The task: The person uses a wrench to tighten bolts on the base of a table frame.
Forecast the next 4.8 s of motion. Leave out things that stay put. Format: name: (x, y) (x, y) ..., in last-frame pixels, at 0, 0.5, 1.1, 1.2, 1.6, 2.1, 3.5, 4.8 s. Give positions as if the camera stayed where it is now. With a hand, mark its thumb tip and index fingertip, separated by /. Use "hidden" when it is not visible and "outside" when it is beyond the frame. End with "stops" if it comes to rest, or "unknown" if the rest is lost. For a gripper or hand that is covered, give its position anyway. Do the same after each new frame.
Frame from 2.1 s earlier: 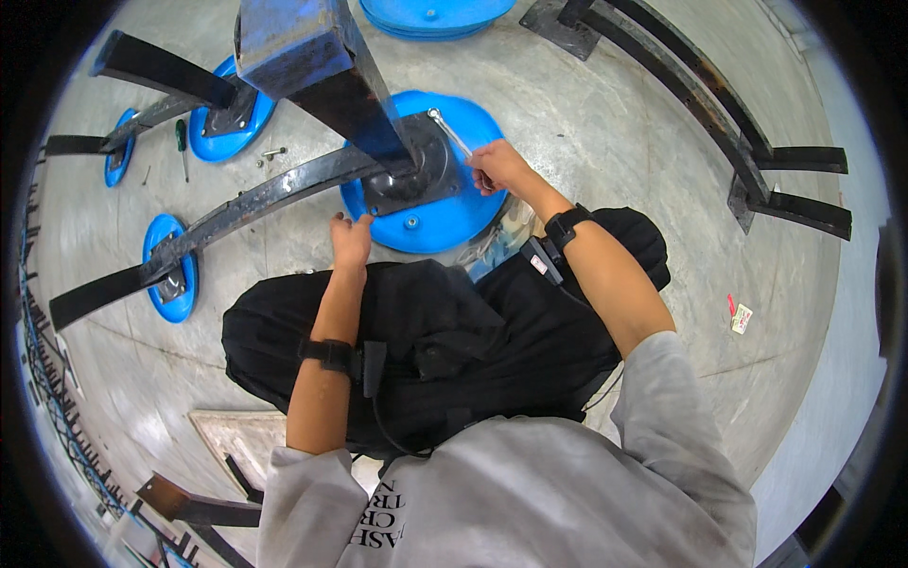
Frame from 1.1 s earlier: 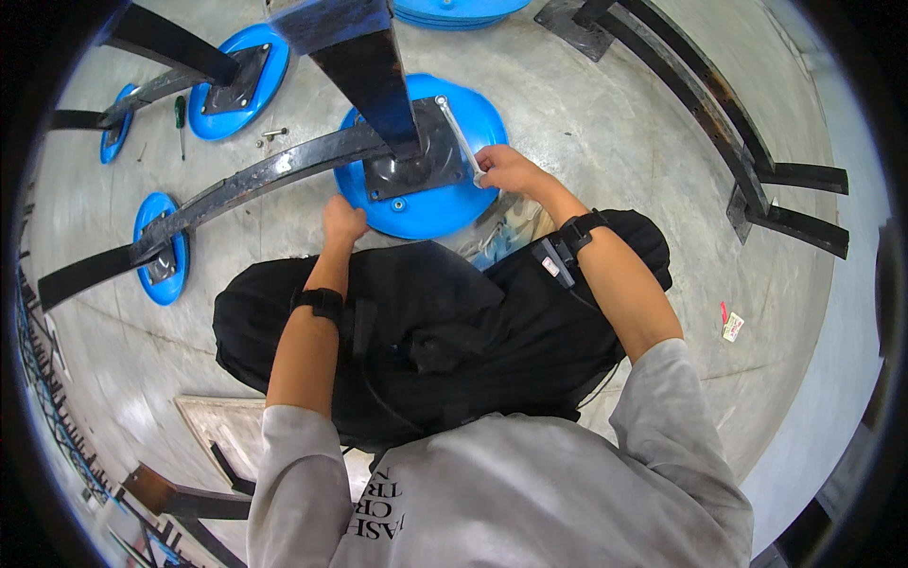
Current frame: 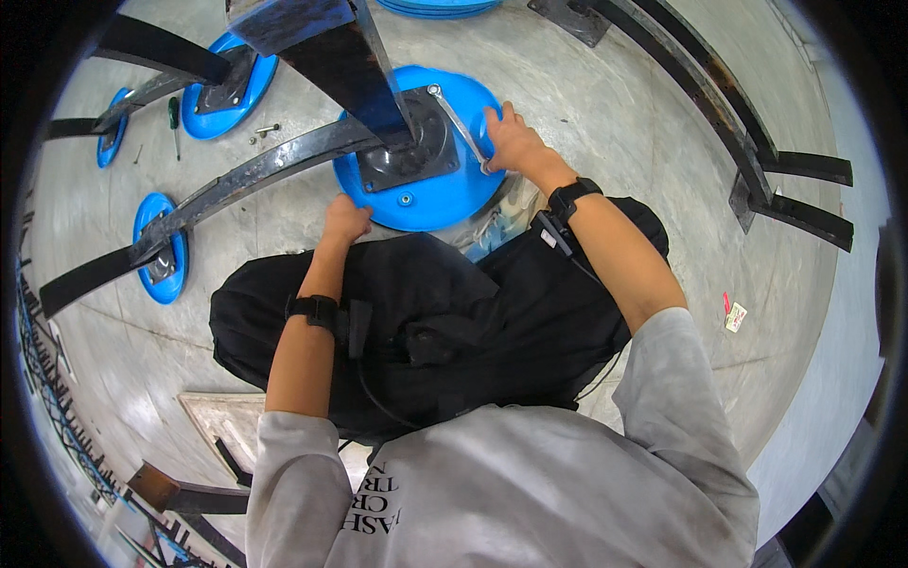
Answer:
silver combination wrench: (460, 128) (455, 117) (451, 115) (455, 117) (441, 120) (458, 125) (475, 115) (437, 121)
black metal table frame: (329, 141) (329, 141) (329, 141) (329, 141) (329, 141) (329, 141) (268, 159) (289, 156)
left hand: (370, 209)/(363, 214) (367, 199)/(351, 204) (574, 565)/(625, 567) outside (408, 481)/(429, 455) (346, 212)/(326, 156) (393, 91)/(367, 82) (406, 78)/(377, 73)
right hand: (493, 169)/(495, 115) (469, 145)/(480, 145) (466, 141)/(463, 154) (465, 143)/(462, 154) (457, 145)/(455, 155) (484, 172)/(475, 152) (529, 138)/(502, 117) (450, 146)/(448, 160)

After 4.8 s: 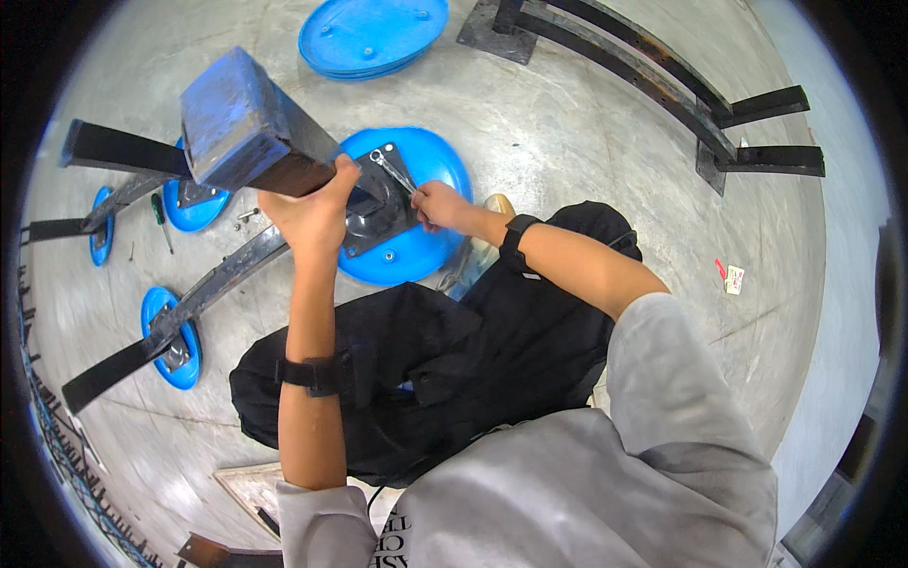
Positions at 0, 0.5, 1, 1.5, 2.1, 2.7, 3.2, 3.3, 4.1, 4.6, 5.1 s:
silver combination wrench: (397, 176) (401, 176) (403, 175) (420, 158) (399, 112) (400, 175) (408, 169) (414, 159) (422, 97) (394, 177) (402, 174)
black metal table frame: (270, 241) (280, 237) (275, 243) (258, 249) (238, 248) (272, 241) (270, 240) (259, 246) (263, 246) (276, 239) (278, 234)
left hand: (351, 155)/(325, 157) (354, 153)/(315, 144) (350, 151)/(322, 141) (343, 159)/(315, 152) (341, 181)/(311, 165) (351, 150)/(321, 143) (352, 155)/(319, 151) (349, 161)/(322, 157) (347, 164)/(323, 164) (352, 151)/(315, 138) (351, 147)/(323, 140)
right hand: (414, 197)/(416, 210) (407, 197)/(402, 212) (409, 194)/(406, 211) (434, 167)/(457, 179) (426, 119)/(449, 126) (406, 199)/(401, 211) (420, 185)/(429, 203) (431, 170)/(450, 183) (436, 124)/(435, 138) (405, 203)/(400, 214) (410, 202)/(403, 212)

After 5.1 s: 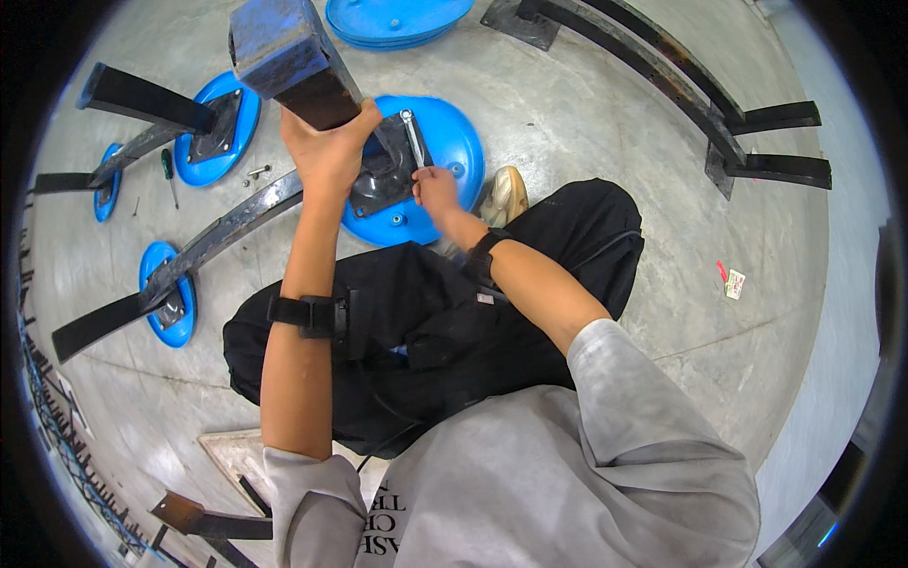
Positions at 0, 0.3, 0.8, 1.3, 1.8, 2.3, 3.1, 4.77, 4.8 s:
silver combination wrench: (414, 143) (408, 147) (416, 143) (454, 37) (415, 142) (414, 150) (436, 119) (737, 332) (738, 334)
black metal table frame: (287, 189) (282, 195) (281, 194) (280, 189) (287, 190) (284, 192) (280, 192) (251, 228) (250, 230)
left hand: (372, 102)/(345, 93) (367, 105)/(343, 96) (366, 108)/(344, 97) (368, 107)/(343, 112) (377, 106)/(342, 92) (371, 106)/(338, 94) (365, 108)/(341, 98) (359, 91)/(324, 72) (357, 90)/(322, 72)
right hand: (420, 171)/(412, 181) (411, 172)/(405, 187) (427, 160)/(429, 177) (482, 46)/(489, 57) (423, 173)/(416, 180) (421, 178)/(415, 189) (471, 123)/(481, 129) (729, 376)/(716, 361) (725, 375)/(711, 361)

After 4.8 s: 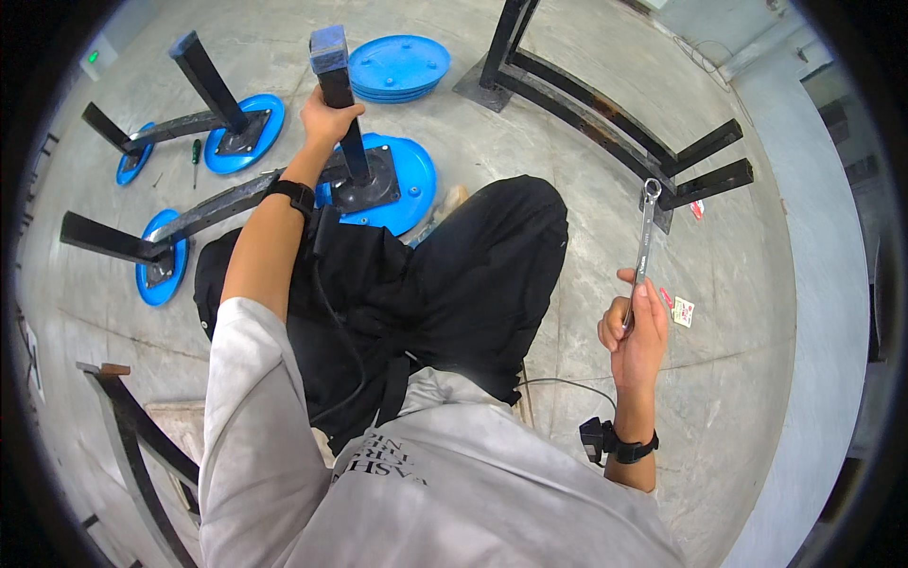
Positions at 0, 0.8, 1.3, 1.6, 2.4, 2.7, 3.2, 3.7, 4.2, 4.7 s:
silver combination wrench: (644, 248) (434, 176) (395, 184) (399, 185) (398, 179) (397, 99) (392, 183) (394, 192) (391, 193) (414, 161)
black metal table frame: (263, 189) (271, 191) (288, 168) (291, 184) (267, 212) (270, 215) (273, 207) (275, 208) (271, 218) (269, 219)
left hand: (364, 108)/(344, 92) (350, 136)/(333, 124) (351, 146)/(336, 146) (273, 187)/(292, 189) (327, 196)/(309, 186) (324, 195)/(311, 188) (324, 190)/(312, 179) (326, 188)/(314, 179) (326, 206)/(314, 193) (323, 199)/(309, 190)
right hand: (647, 292)/(628, 283) (458, 203)/(451, 210) (398, 202)/(396, 209) (401, 202)/(398, 207) (413, 190)/(413, 197) (421, 119)/(424, 124) (400, 201)/(395, 208) (393, 208)/(388, 215) (391, 210)/(387, 216) (430, 174)/(429, 181)

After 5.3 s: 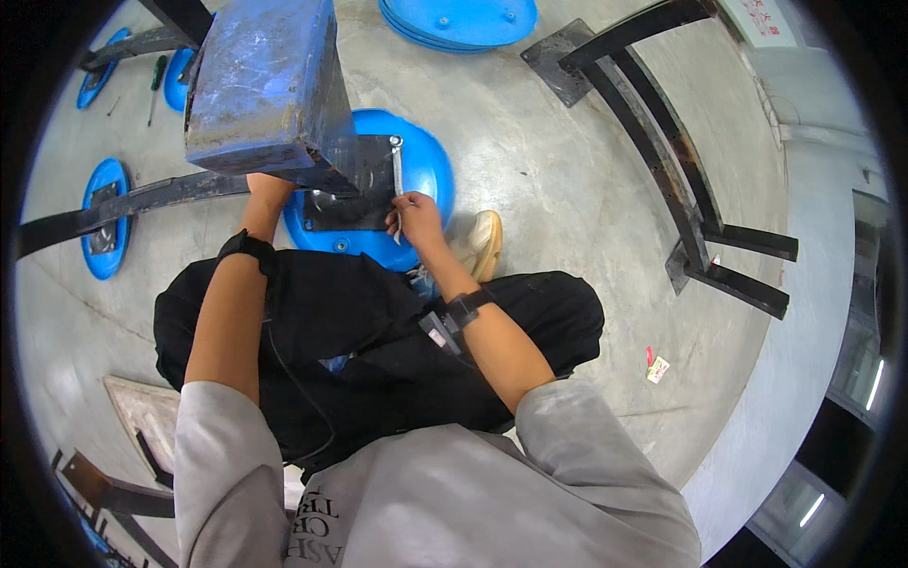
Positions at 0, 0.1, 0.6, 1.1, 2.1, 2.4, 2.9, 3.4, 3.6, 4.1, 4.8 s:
silver combination wrench: (397, 177) (395, 180) (419, 164) (435, 127) (395, 181) (393, 182) (428, 152) (461, 140) (463, 144) (438, 148) (437, 152)
left hand: (307, 163)/(296, 148) (307, 164)/(294, 143) (304, 172)/(287, 137) (304, 163)/(287, 145) (300, 158)/(281, 143) (298, 158)/(280, 152) (303, 152)/(287, 143) (301, 153)/(294, 140) (301, 177)/(303, 142) (292, 181)/(297, 154) (287, 192)/(293, 162)
right hand: (397, 197)/(391, 205) (394, 198)/(388, 206) (431, 186)/(431, 193) (454, 157)/(455, 162) (394, 200)/(385, 209) (390, 197)/(381, 206) (452, 166)/(456, 170) (457, 172)/(465, 186) (458, 180)/(474, 181) (441, 197)/(441, 192) (449, 169)/(446, 180)

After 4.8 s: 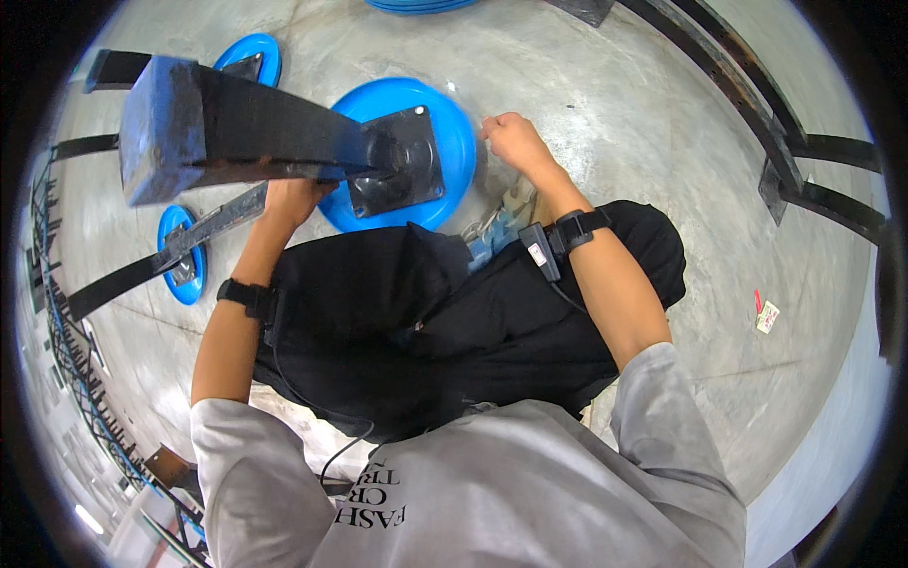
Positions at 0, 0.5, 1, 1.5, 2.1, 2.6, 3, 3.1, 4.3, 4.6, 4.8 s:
silver combination wrench: (470, 109) (449, 127) (449, 138) (455, 147) (482, 127) (472, 106) (474, 105) (468, 102) (457, 110) (463, 122) (463, 121)
left hand: (330, 187)/(327, 159) (400, 241)/(396, 237) (690, 450)/(758, 412) (470, 187)/(459, 138) (472, 180)/(454, 130) (471, 181)/(461, 130) (474, 185)/(467, 141) (471, 191)/(464, 148) (446, 208)/(450, 178) stops
right hand: (486, 123)/(490, 135) (476, 149)/(477, 155) (485, 155)/(484, 163) (490, 162)/(486, 174) (507, 122)/(507, 124) (512, 79)/(510, 94) (515, 77)/(513, 93) (505, 70)/(506, 85) (499, 134)/(496, 138) (494, 139)/(498, 153) (494, 137)/(498, 150)

